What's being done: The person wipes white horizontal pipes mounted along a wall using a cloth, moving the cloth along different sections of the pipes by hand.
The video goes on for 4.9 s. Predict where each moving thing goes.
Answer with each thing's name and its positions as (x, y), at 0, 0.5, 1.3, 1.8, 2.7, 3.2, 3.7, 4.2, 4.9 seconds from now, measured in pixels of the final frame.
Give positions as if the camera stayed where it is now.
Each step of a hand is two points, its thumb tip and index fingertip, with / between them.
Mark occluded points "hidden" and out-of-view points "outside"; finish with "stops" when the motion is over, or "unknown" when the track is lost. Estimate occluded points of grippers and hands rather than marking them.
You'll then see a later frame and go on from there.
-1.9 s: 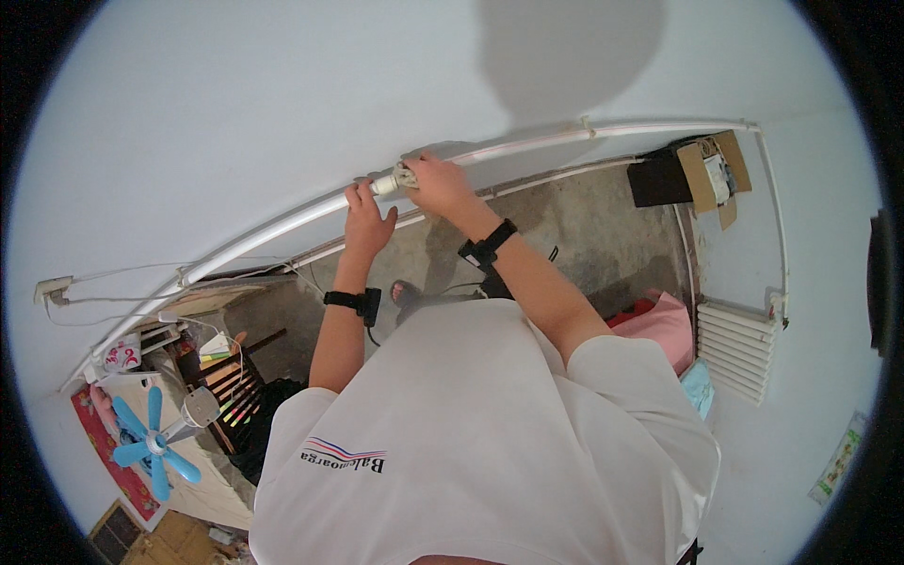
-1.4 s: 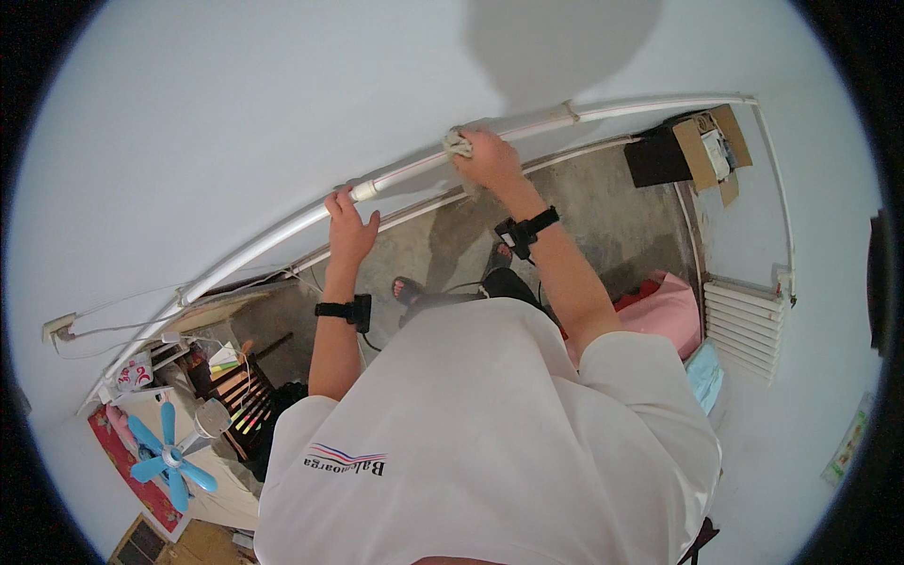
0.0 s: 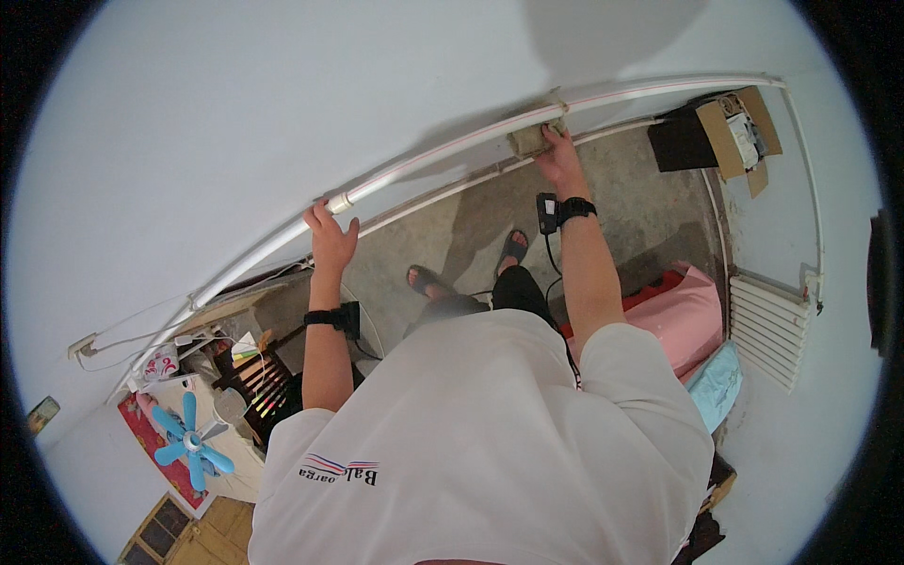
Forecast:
beige cleaning cloth: (533, 133) (524, 128) (419, 183) (378, 207) (526, 147) (524, 173) (432, 200) (383, 179) (349, 200)
left hand: (355, 222)/(325, 201) (354, 220)/(324, 200) (361, 221)/(331, 199) (360, 225)/(333, 197) (354, 226)/(327, 201) (363, 219)/(331, 194) (340, 249)/(335, 239) (306, 281)/(315, 290) (332, 298)/(326, 292)
right hand: (544, 127)/(548, 116) (533, 125)/(536, 111) (425, 172)/(420, 155) (379, 195)/(374, 180) (541, 140)/(543, 128) (530, 162)/(532, 144) (430, 202)/(423, 183) (381, 178)/(375, 151) (364, 208)/(343, 196)

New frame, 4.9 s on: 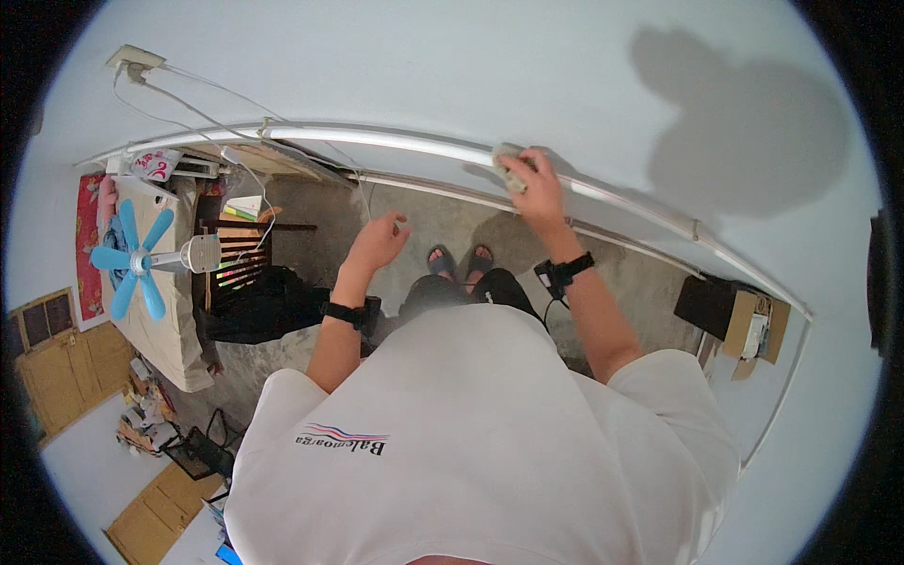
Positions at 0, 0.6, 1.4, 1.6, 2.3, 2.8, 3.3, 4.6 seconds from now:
beige cleaning cloth: (508, 168) (506, 172) (524, 169) (517, 162) (378, 137) (303, 138) (304, 136) (495, 174)
left hand: (408, 231)/(401, 221) (375, 185)/(364, 164) (300, 154)/(283, 126) (309, 163)/(301, 131) (304, 172)/(304, 161) (297, 186)/(296, 177) (304, 191)/(303, 183) (345, 215)/(347, 208)
right hand: (513, 185)/(507, 162) (505, 178)/(513, 155) (519, 168)/(537, 156) (509, 164)/(527, 152) (374, 147)/(381, 130) (303, 150)/(305, 132) (301, 143)/(305, 129) (489, 176)/(504, 163)

